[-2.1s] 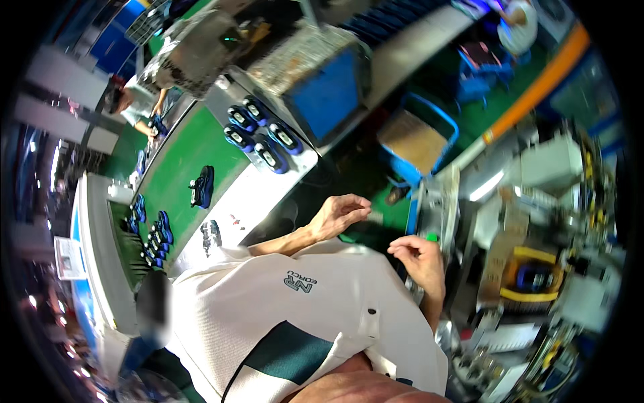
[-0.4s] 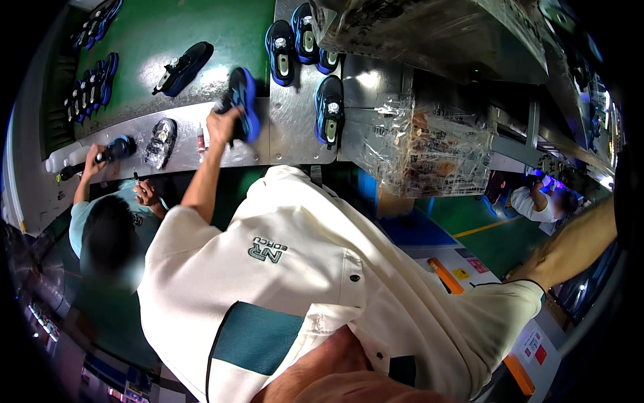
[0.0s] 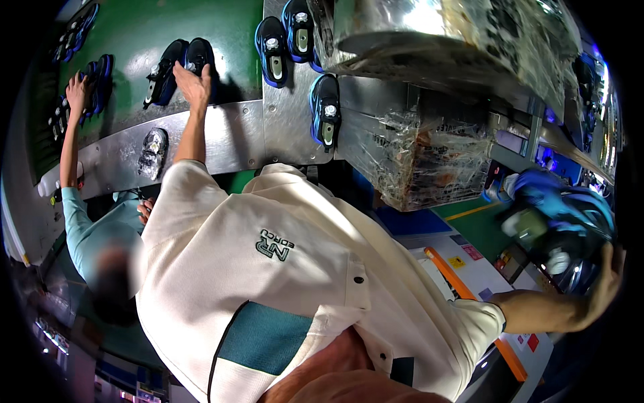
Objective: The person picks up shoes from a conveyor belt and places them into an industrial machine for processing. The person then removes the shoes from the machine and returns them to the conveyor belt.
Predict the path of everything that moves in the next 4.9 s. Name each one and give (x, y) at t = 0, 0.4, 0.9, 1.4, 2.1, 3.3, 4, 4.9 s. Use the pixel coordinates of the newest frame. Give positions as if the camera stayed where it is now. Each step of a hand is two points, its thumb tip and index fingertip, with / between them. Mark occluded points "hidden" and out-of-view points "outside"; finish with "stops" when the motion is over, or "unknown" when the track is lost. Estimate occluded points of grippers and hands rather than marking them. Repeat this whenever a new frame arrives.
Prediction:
black and blue sneaker: (272, 50) (270, 41) (209, 67) stops
black and blue sneaker: (298, 28) (298, 28) (298, 28) (260, 60) (275, 71) stops
black and blue sneaker: (318, 60) (318, 60) (318, 60) (318, 60) (340, 63) hidden hidden hidden
black and blue sneaker: (324, 109) (324, 109) (324, 109) (324, 109) (324, 109) (255, 66) hidden hidden
black and blue sneaker: hidden (487, 167) (479, 166) (480, 162) (478, 169) (478, 180) (379, 316) (345, 352)
black and blue sneaker: hidden hidden hidden hidden hidden hidden (378, 354) (381, 338)
left hand: (209, 65)/(182, 62) (277, 55)/(257, 40) (245, 42)/(225, 22) (253, 52)/(234, 45) (318, 48)/(303, 29) (249, 60)/(247, 53) (357, 262)/(358, 258) (377, 320)/(377, 316)

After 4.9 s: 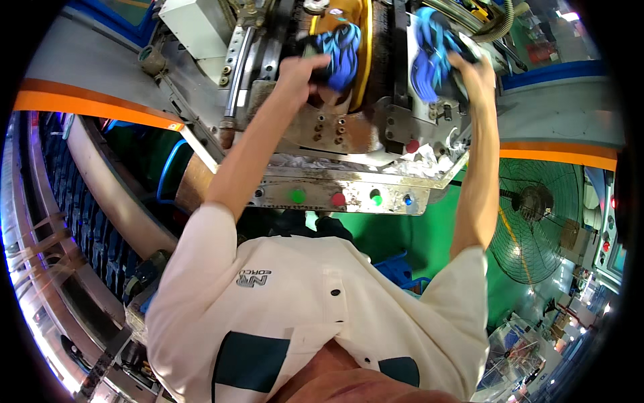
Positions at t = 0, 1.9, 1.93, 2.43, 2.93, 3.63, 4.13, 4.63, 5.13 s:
black and blue sneaker: (334, 56) (245, 378) (245, 378) hidden hidden hidden hidden hidden hidden
black and blue sneaker: hidden hidden hidden hidden outside (454, 148) (489, 141) (360, 36) (347, 57)
black and blue sneaker: hidden hidden hidden hidden hidden (469, 72) (378, 35) (226, 200) (249, 301)
left hand: (323, 60)/(319, 61) (250, 368)/(256, 369) (249, 367)/(254, 368) (237, 345)/(234, 341) (182, 389)/(187, 373) (436, 142)/(414, 104) (381, 46)/(357, 34) (227, 240)/(210, 214) (260, 307)/(256, 299)

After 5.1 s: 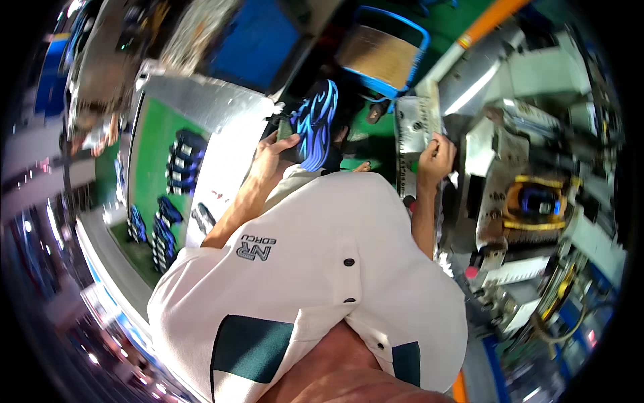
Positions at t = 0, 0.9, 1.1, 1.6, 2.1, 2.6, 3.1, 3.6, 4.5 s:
black and blue sneaker: (310, 126) (156, 138) (153, 128) stops
black and blue sneaker: hidden (83, 42) (98, 5) outside (296, 68) (478, 261) (443, 341) (527, 294) (537, 220)
black and blue sneaker: hidden hidden hidden hidden hidden (521, 335) (537, 244) (528, 236) (332, 144)
left hand: (294, 138)/(295, 130) (164, 131)/(166, 135) (164, 125)/(158, 130) (210, 110)/(214, 106) (230, 51)/(316, 74) (457, 279)/(487, 247) (525, 256)/(532, 233) (518, 221)/(518, 218) (309, 152)/(311, 150)
right hand: (443, 145)/(443, 137) (88, 12)/(69, 23) unknown

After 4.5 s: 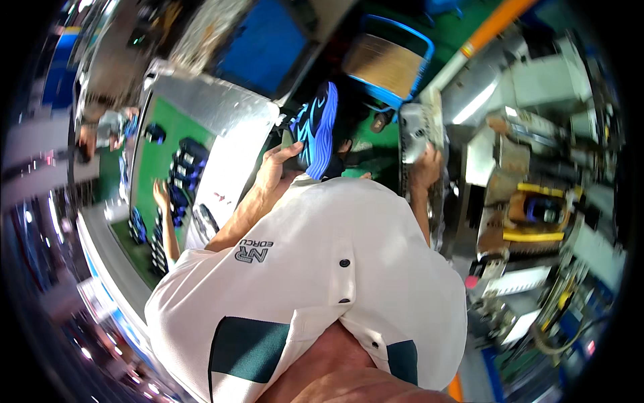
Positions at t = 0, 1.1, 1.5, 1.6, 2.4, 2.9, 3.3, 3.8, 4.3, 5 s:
black and blue sneaker: (314, 129) (202, 138) (194, 129) (194, 129) (194, 129) (194, 129) (194, 129) (194, 129) (194, 129) hidden
black and blue sneaker: hidden hidden hidden hidden hidden hidden (99, 9) (207, 21) (211, 25) (386, 84)
left hand: (297, 144)/(301, 144) (216, 146)/(208, 152) (141, 166)/(142, 170) (104, 174)/(104, 178) outside unknown
right hand: (429, 151)/(431, 143) (57, 120)/(62, 124) (80, 24)/(76, 34) outside outside outside outside (233, 21)/outside (223, 14)/outside (400, 97)/(432, 90)

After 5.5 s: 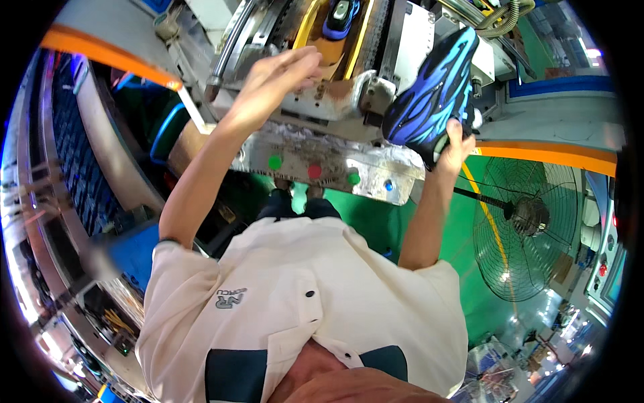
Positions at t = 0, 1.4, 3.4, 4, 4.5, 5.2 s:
black and blue sneaker: (435, 103) (306, 23) hidden hidden hidden hidden
black and blue sneaker: (341, 17) (191, 231) (234, 331) stops
black and blue sneaker: hidden hidden hidden (164, 240) (428, 117) (419, 34)
black and blue sneaker: hidden hidden hidden hidden (415, 53) (341, 50)
left hand: (307, 56)/(317, 50) (198, 253)/(198, 247) (205, 314)/(206, 311) (171, 242)/(186, 210) (387, 88)/(371, 72) (326, 66)/(327, 61)
right hand: (452, 119)/(458, 108) (262, 114)/(255, 110) unknown

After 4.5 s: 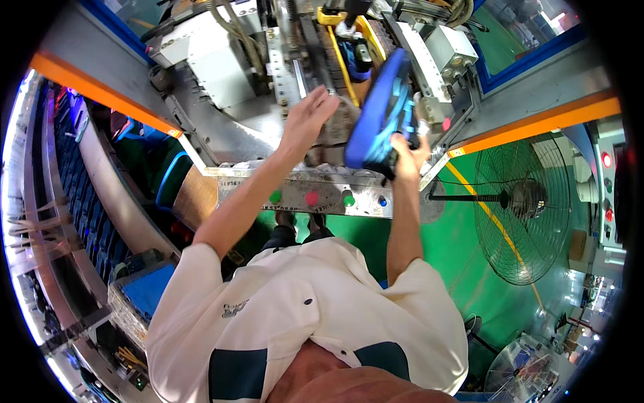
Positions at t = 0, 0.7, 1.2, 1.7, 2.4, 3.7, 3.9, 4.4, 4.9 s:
black and blue sneaker: (385, 116) (362, 37) (296, 52) (295, 71) hidden hidden hidden hidden hidden
black and blue sneaker: (355, 56) (282, 76) (171, 252) (238, 334) (244, 361) hidden hidden hidden hidden
black and blue sneaker: hidden hidden hidden hidden hidden (191, 259) (252, 173) (458, 141) (428, 61)
black and blue sneaker: hidden hidden hidden hidden hidden hidden hidden (383, 51) (342, 65)
left hand: (334, 99)/(321, 89) (276, 96)/(278, 91) (192, 284)/(188, 275) (249, 335)/(249, 327) (253, 351)/(260, 362) (173, 287)/(190, 252) (248, 206)/(252, 179) (397, 70)/(374, 60) (338, 64)/(336, 66)
right hand: (392, 134)/(406, 122) (359, 32)/(379, 33) (294, 57)/(306, 41) (244, 162)/(238, 157) (105, 393)/(99, 395) (143, 212)/(143, 191) (317, 180)/(302, 138) (464, 159)/(478, 150) (433, 62)/(445, 67)

